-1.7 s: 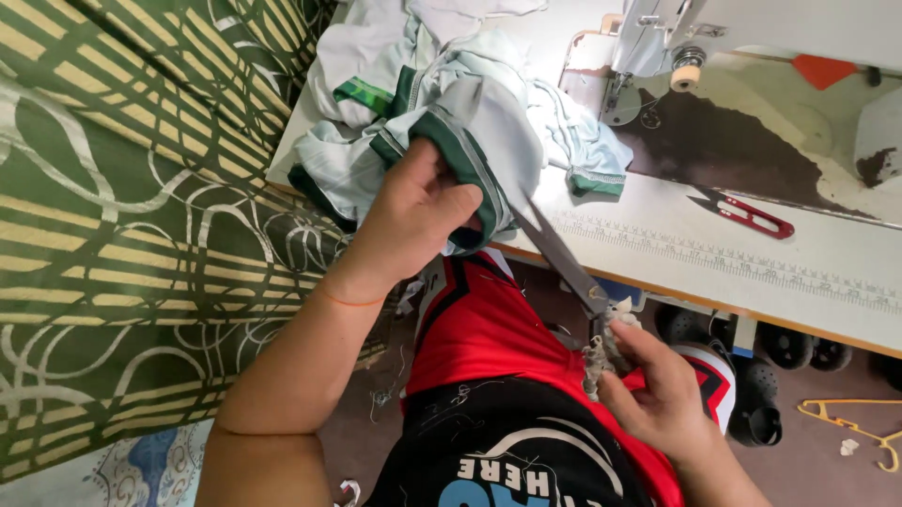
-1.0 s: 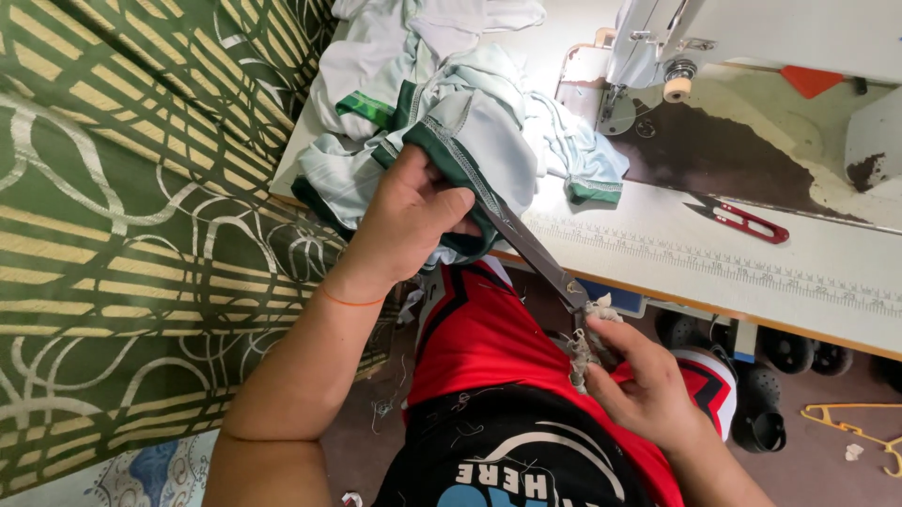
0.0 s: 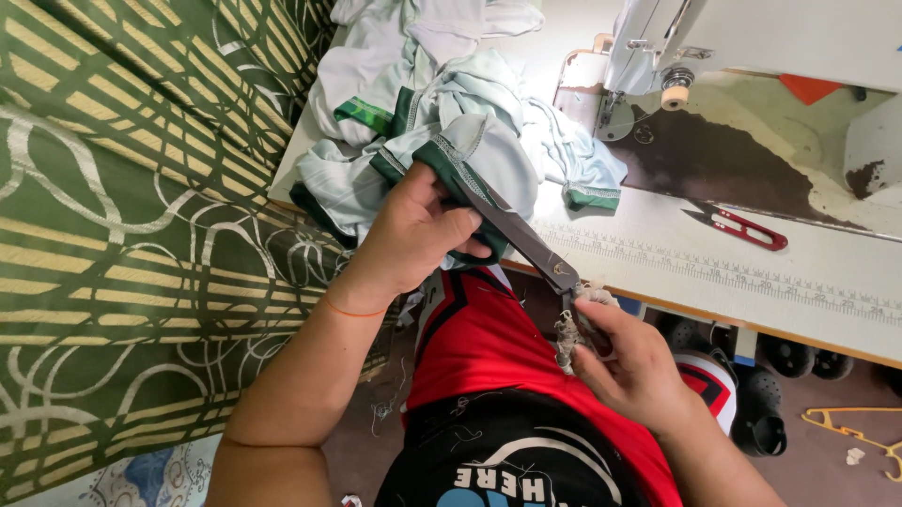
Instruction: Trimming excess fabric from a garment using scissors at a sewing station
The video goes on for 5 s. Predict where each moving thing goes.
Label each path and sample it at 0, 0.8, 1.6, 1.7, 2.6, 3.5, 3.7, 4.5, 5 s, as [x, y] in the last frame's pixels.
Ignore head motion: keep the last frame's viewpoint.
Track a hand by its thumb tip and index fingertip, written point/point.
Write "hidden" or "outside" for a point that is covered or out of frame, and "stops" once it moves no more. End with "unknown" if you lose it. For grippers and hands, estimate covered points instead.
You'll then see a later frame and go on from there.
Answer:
large dark scissors with cloth-wrapped handles: [544, 259] [549, 258] [554, 256] [554, 255] [552, 258] [550, 251] [551, 254] [898, 235] [627, 249]
pale blue jersey with dark green trim: [468, 148] [469, 154] [468, 147] [469, 146] [465, 148] [467, 150] [469, 150] [412, 69] [456, 99]
left hand: [476, 217]/[467, 133] [433, 160]/[431, 188] [457, 195]/[460, 202] [463, 196]/[472, 197] [467, 199]/[476, 195] [483, 215]/[486, 190] [482, 218]/[484, 198] outside [461, 124]/[455, 46]
right hand: [579, 351]/[583, 305] [581, 344]/[581, 304] [583, 337]/[587, 294] [585, 338]/[587, 296] [586, 344]/[581, 305] [585, 340]/[587, 293] [583, 341]/[585, 295] [879, 322]/outside [642, 351]/[660, 289]

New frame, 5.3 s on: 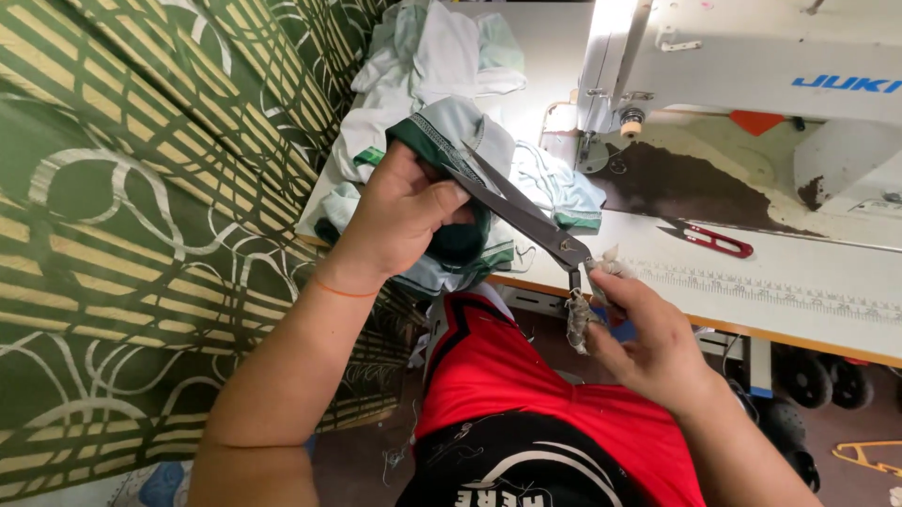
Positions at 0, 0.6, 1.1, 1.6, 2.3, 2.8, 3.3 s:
large dark scissors with cloth-wrapped handles: [558, 242] [562, 244] [568, 248] [567, 249] [816, 256] [830, 236] [823, 230]
pale blue jersey with dark green trim: [454, 158] [473, 164] [476, 163] [478, 161] [413, 93] [305, 31] [445, 85]
left hand: [462, 191]/[451, 142] [480, 198]/[465, 157] [482, 198]/[467, 160] [483, 192]/[468, 157] outside/[307, 6] outside/[314, 25] [445, 42]/[400, 81]
right hand: [590, 327]/[591, 274] [591, 327]/[591, 274] [595, 333]/[596, 284] [594, 335]/[592, 291] [835, 329]/[842, 287] [822, 271]/[827, 226] [494, 142]/[492, 152]

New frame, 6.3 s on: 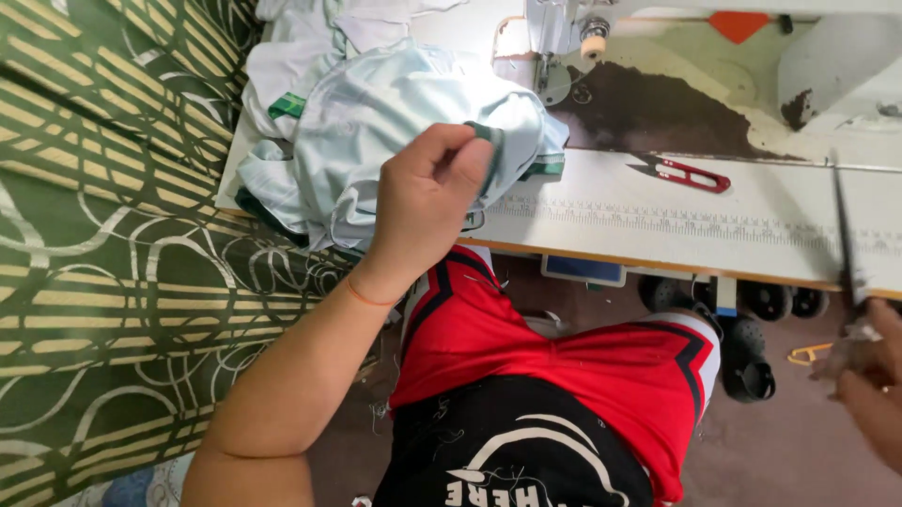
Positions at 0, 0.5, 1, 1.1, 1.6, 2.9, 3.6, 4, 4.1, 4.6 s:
large dark scissors with cloth-wrapped handles: [853, 279] [578, 268] [543, 247] [544, 247] [545, 246] [543, 249] [558, 271] [553, 260] stops
left hand: [480, 153]/[479, 160] [464, 188]/[467, 129] [461, 199]/[454, 129] [464, 199]/[455, 134] [476, 207]/[463, 141] [470, 212]/[466, 160] [469, 194]/[486, 170] [481, 214]/[494, 179] [483, 215]/[494, 179] [491, 219]/[498, 184]
right hand: [823, 376]/[851, 307] [602, 356]/[613, 288] [572, 335]/[581, 271] [571, 335]/[580, 271] [571, 340]/[580, 273] [569, 342]/[575, 278] [585, 357]/[591, 298] [575, 350]/[587, 288] [574, 348]/[585, 286] [578, 355]/[586, 293]

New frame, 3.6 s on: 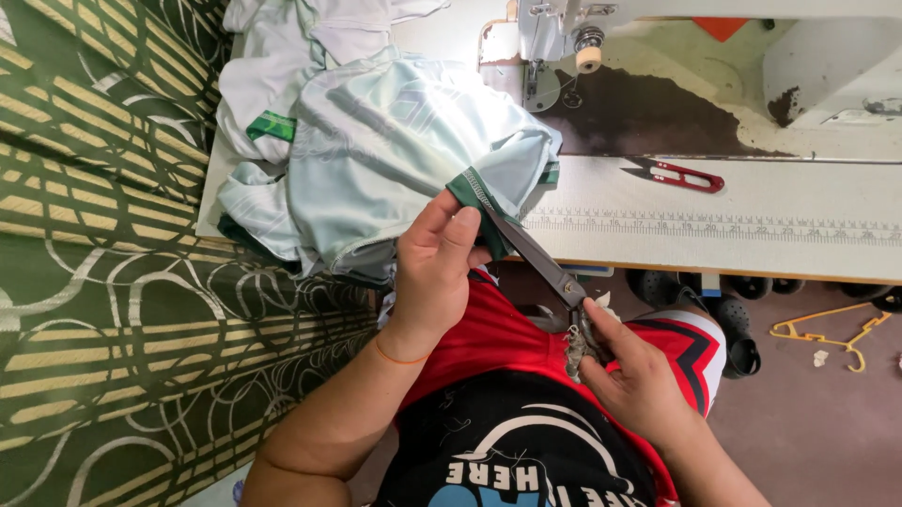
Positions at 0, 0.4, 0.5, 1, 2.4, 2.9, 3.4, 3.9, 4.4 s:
left hand: [468, 213]/[483, 186] [481, 231]/[491, 194] [483, 233]/[492, 194] [492, 238]/[497, 200] [488, 247]/[494, 204] [493, 248]/[494, 202] [462, 229]/[486, 216] [478, 242]/[494, 206] [492, 254]/[505, 242]

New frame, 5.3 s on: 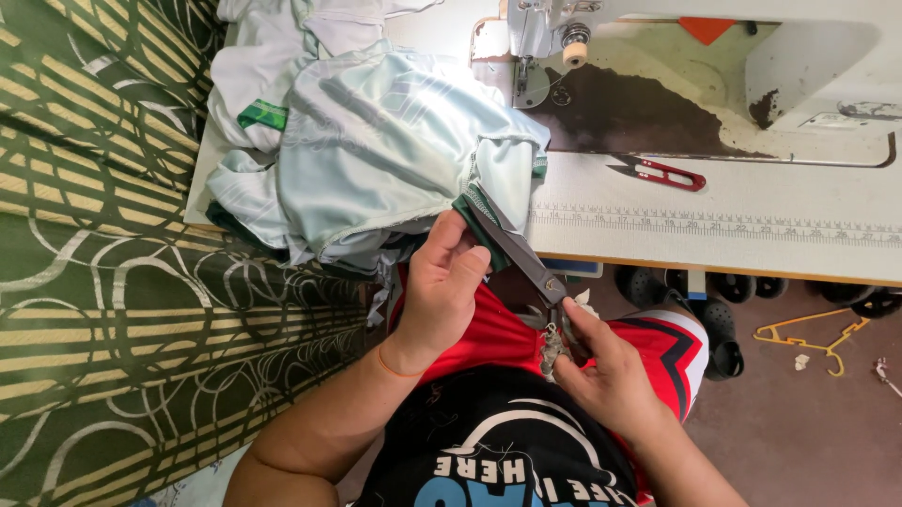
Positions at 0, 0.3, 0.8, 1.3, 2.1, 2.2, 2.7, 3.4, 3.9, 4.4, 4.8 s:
large dark scissors with cloth-wrapped handles: [544, 280] [545, 282] [548, 298] [546, 290] [543, 278] [545, 279] [552, 287] [543, 279] [541, 279] [560, 277] [686, 242]
left hand: [484, 250]/[492, 242] [484, 250]/[495, 236] [438, 225]/[467, 216] [471, 249]/[478, 209] [479, 250]/[482, 211] [476, 247]/[481, 212] [470, 238]/[478, 206] [479, 241]/[480, 211] [480, 242]/[483, 213] [472, 239]/[473, 206] [435, 183]/[454, 168]
right hand: [565, 360]/[572, 303] [567, 360]/[572, 306] [577, 374]/[578, 321] [572, 367]/[575, 311] [568, 357]/[569, 302] [570, 359]/[571, 305] [579, 367]/[579, 312] [571, 360]/[570, 302] [568, 359]/[566, 305] [576, 354]/[581, 299] [679, 333]/[703, 280]

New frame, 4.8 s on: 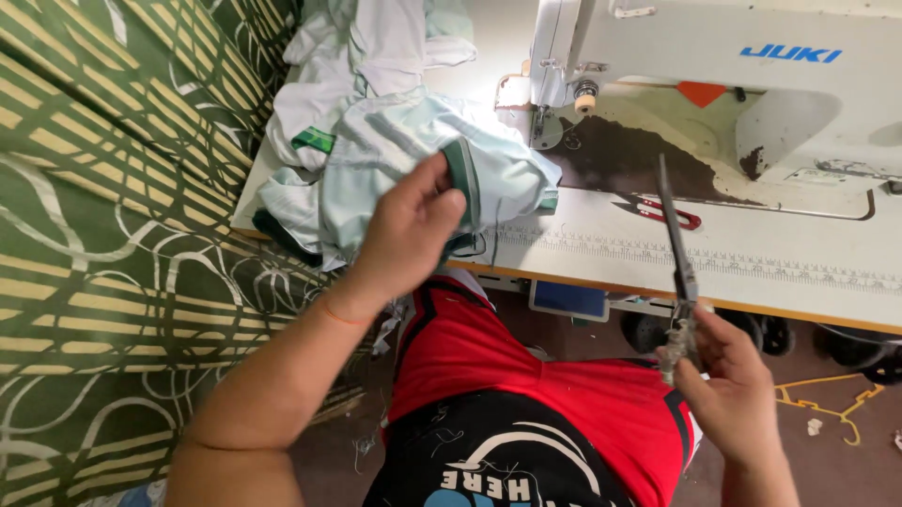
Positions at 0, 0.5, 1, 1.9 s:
large dark scissors with cloth-wrapped handles: [684, 275] [725, 260] [705, 271] [541, 318]
pale blue jersey with dark green trim: [420, 163] [441, 98] [425, 133] [388, 151]
left hand: [463, 194]/[479, 185] [393, 2]/[386, 11] [403, 52]/[385, 80] [330, 216]/[332, 216]
right hand: [677, 360]/[700, 311] [706, 343]/[736, 299] [698, 354]/[714, 308] [579, 407]/[528, 359]

